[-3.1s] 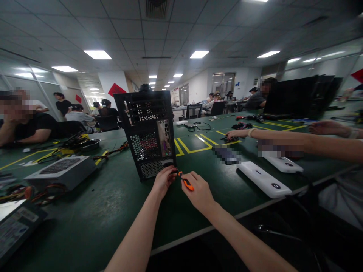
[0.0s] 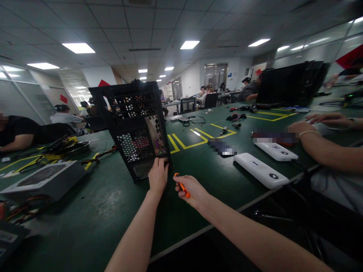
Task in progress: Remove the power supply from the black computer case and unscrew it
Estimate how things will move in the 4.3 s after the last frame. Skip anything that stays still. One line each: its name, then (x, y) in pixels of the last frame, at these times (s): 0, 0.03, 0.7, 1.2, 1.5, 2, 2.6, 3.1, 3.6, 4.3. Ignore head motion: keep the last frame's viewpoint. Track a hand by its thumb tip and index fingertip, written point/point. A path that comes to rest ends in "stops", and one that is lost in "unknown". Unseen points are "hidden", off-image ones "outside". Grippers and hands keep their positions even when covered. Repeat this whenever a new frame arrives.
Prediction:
orange and black screwdriver: (180, 183) (180, 184) (181, 176) (178, 173) (177, 173) (176, 173) (176, 175) (177, 173) (178, 176) (180, 183)
left hand: (167, 164)/(166, 162) (167, 164)/(166, 162) (167, 164)/(167, 163) (164, 166)/(163, 166) (165, 168)/(165, 170) (167, 166)/(169, 166) stops

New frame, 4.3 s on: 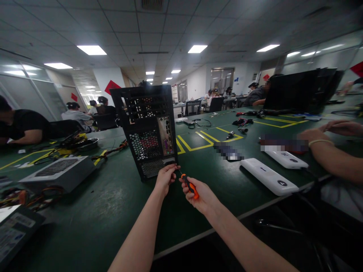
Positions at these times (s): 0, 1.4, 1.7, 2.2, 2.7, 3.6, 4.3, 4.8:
orange and black screwdriver: (188, 184) (178, 188) (174, 188) stops
left hand: (177, 168)/(178, 165) (170, 170)/(174, 167) (168, 168)/(173, 167) (167, 168)/(171, 169) stops
right hand: (187, 178)/(183, 179) (175, 182)/(175, 182) (174, 181)/(170, 183) stops

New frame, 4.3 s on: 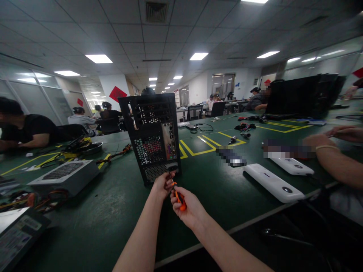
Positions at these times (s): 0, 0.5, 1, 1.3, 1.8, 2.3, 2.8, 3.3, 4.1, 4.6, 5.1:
orange and black screwdriver: (178, 193) (178, 192) (178, 188) (174, 184) (174, 184) (173, 185) (175, 189) (173, 183) stops
right hand: (175, 188)/(174, 189) (176, 187)/(175, 188) (176, 194)/(175, 187) (176, 196)/(171, 187) (177, 196)/(171, 188) (175, 193)/(171, 187) (173, 192)/(172, 188) (177, 194)/(174, 190) stops

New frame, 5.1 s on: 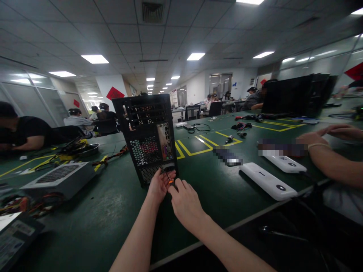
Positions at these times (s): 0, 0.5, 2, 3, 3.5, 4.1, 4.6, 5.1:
orange and black screwdriver: (172, 184) (169, 184) (171, 190) (173, 191) (173, 189) (173, 193) stops
left hand: (162, 168)/(172, 170) (163, 169)/(172, 170) (163, 170)/(172, 170) (163, 170)/(172, 171) (164, 171)/(171, 172) (168, 175)/(171, 173) stops

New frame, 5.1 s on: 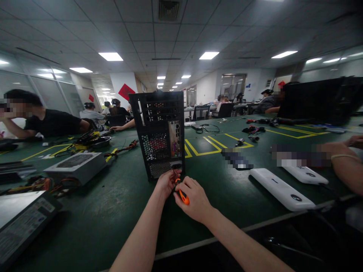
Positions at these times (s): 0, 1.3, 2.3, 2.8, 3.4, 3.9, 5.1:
orange and black screwdriver: (181, 192) (182, 190) (183, 188) (184, 188) (183, 187) (185, 185) (194, 183)
right hand: (179, 193)/(177, 191) (182, 193)/(180, 190) (184, 193)/(179, 186) (183, 192)/(181, 185) (184, 192)/(181, 186) (184, 189)/(181, 183) (193, 186)/(191, 181)

